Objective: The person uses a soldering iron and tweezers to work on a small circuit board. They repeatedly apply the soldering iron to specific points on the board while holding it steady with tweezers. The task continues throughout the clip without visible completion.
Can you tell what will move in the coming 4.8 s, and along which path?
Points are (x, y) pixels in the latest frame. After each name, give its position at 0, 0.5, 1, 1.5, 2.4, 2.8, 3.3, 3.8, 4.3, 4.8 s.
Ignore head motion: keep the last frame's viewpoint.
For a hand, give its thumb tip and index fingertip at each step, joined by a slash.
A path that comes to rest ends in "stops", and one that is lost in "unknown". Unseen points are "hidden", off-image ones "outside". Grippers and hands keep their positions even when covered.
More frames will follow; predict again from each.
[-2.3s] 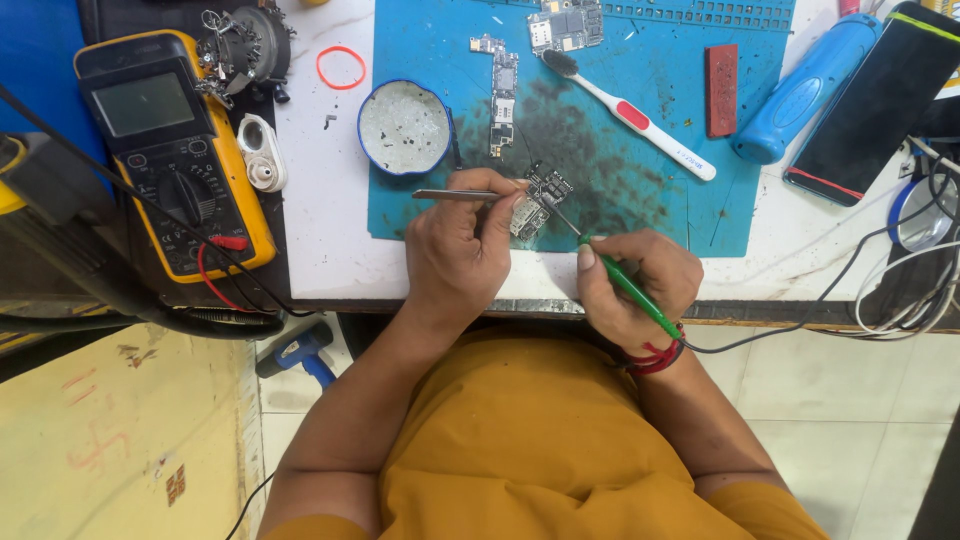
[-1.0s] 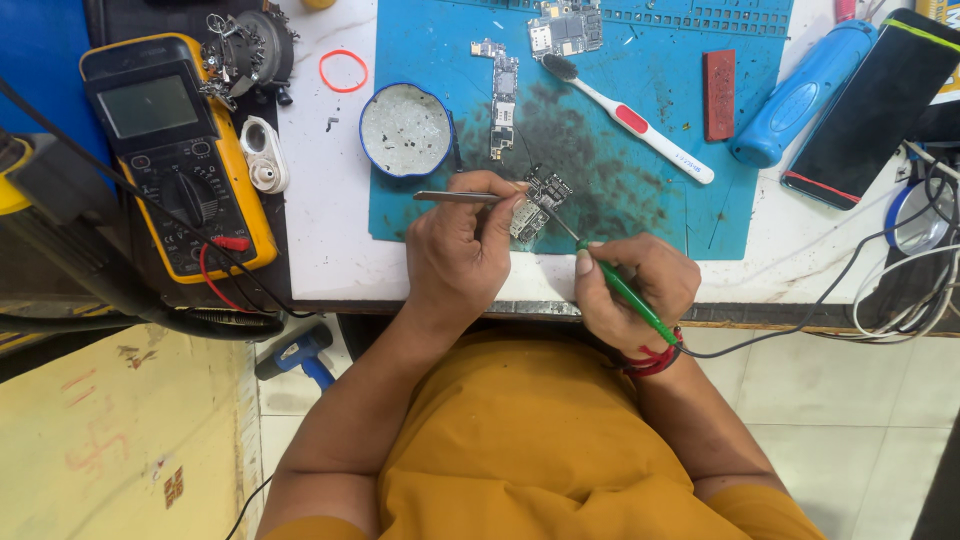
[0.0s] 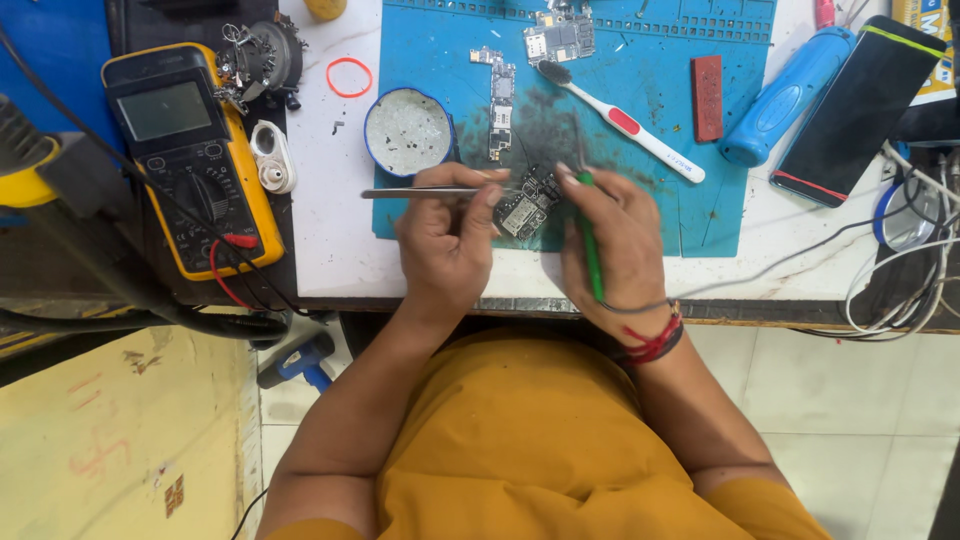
green soldering iron: (588, 214) (597, 210) (617, 263) (613, 265) stops
metal tweezers: (429, 192) (442, 192) (467, 195) (469, 193) (464, 191) (475, 188) stops
small dark circuit board: (530, 202) (540, 179) stops
left hand: (493, 188)/(479, 177) (504, 191)/(491, 180) (517, 192)/(508, 186) stops
right hand: (578, 222)/(567, 181) (564, 214)/(574, 180) (594, 242)/(606, 236) (586, 242)/(600, 243) stops

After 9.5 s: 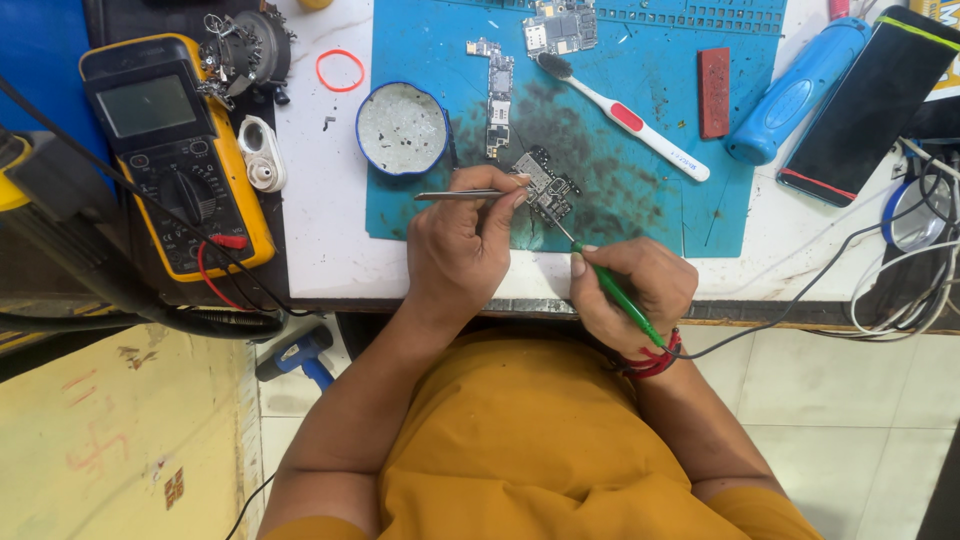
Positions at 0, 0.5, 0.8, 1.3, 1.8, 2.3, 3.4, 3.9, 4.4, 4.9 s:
green soldering iron: (605, 279) (606, 281) (607, 282) (625, 268) (598, 214) (627, 267) (614, 265) stops
metal tweezers: (470, 195) (470, 195) (469, 195) (468, 194) (450, 197) (459, 195) stops
right hand: (580, 256)/(594, 253) (582, 257)/(596, 257) (582, 257)/(597, 257) (596, 248)/(598, 234) (554, 232)/(568, 186) (601, 247)/(613, 238) (586, 248)/(598, 247) stops

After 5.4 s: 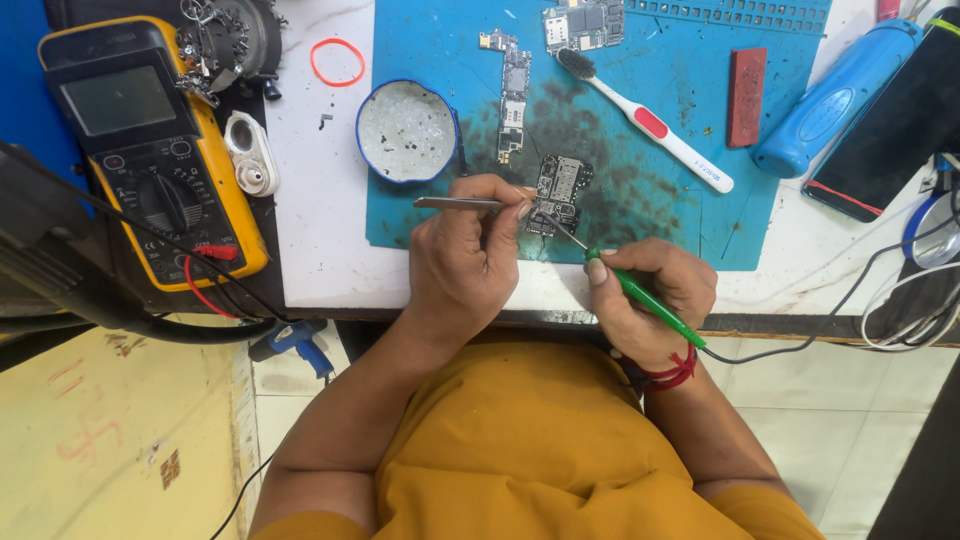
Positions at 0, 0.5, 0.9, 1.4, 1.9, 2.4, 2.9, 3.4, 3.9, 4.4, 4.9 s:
green soldering iron: (626, 283) (626, 283) (626, 282) (629, 283) (630, 283) (629, 282) (640, 255) (607, 214) (608, 210) (610, 216) (650, 220)
right hand: (598, 259)/(610, 259) (599, 258)/(612, 260) (599, 257)/(612, 259) (601, 258)/(613, 259) (602, 257)/(614, 258) (602, 256)/(614, 257) (594, 244)/(608, 218) (588, 213)/(576, 182) (565, 232)/(582, 177) (568, 233)/(582, 179) (631, 232)/(654, 183)

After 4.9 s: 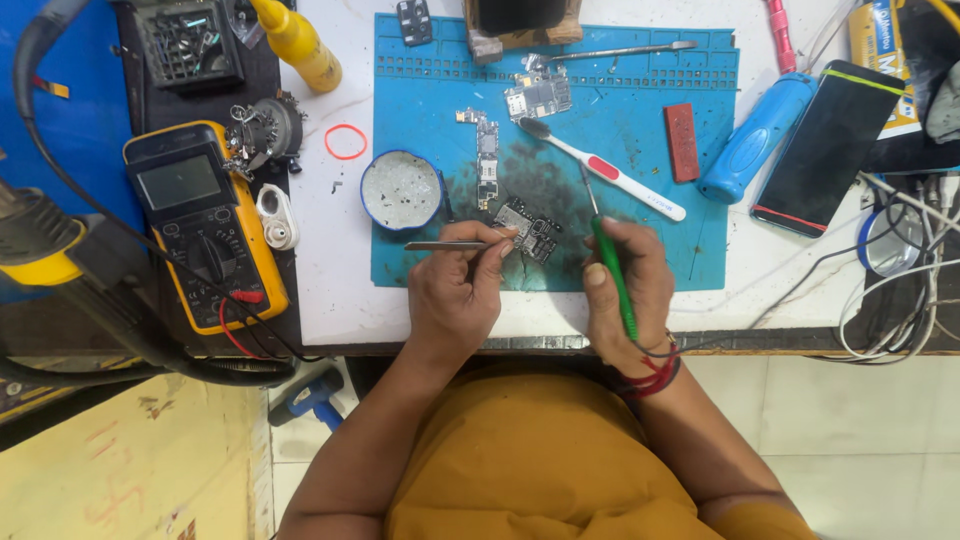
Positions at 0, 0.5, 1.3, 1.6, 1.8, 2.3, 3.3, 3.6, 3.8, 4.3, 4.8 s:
green soldering iron: (607, 256) (608, 309) (603, 305) (605, 302) (608, 299) (605, 302) (602, 301) (602, 301) (603, 298) (599, 299) (595, 300)
right hand: (592, 268)/(607, 226) (584, 286)/(597, 286) (580, 284)/(591, 284) (579, 283)/(592, 283) (581, 282)/(594, 283) (581, 283)/(595, 282) (578, 282)/(589, 281) (578, 283)/(589, 283) (578, 283)/(589, 281) stops

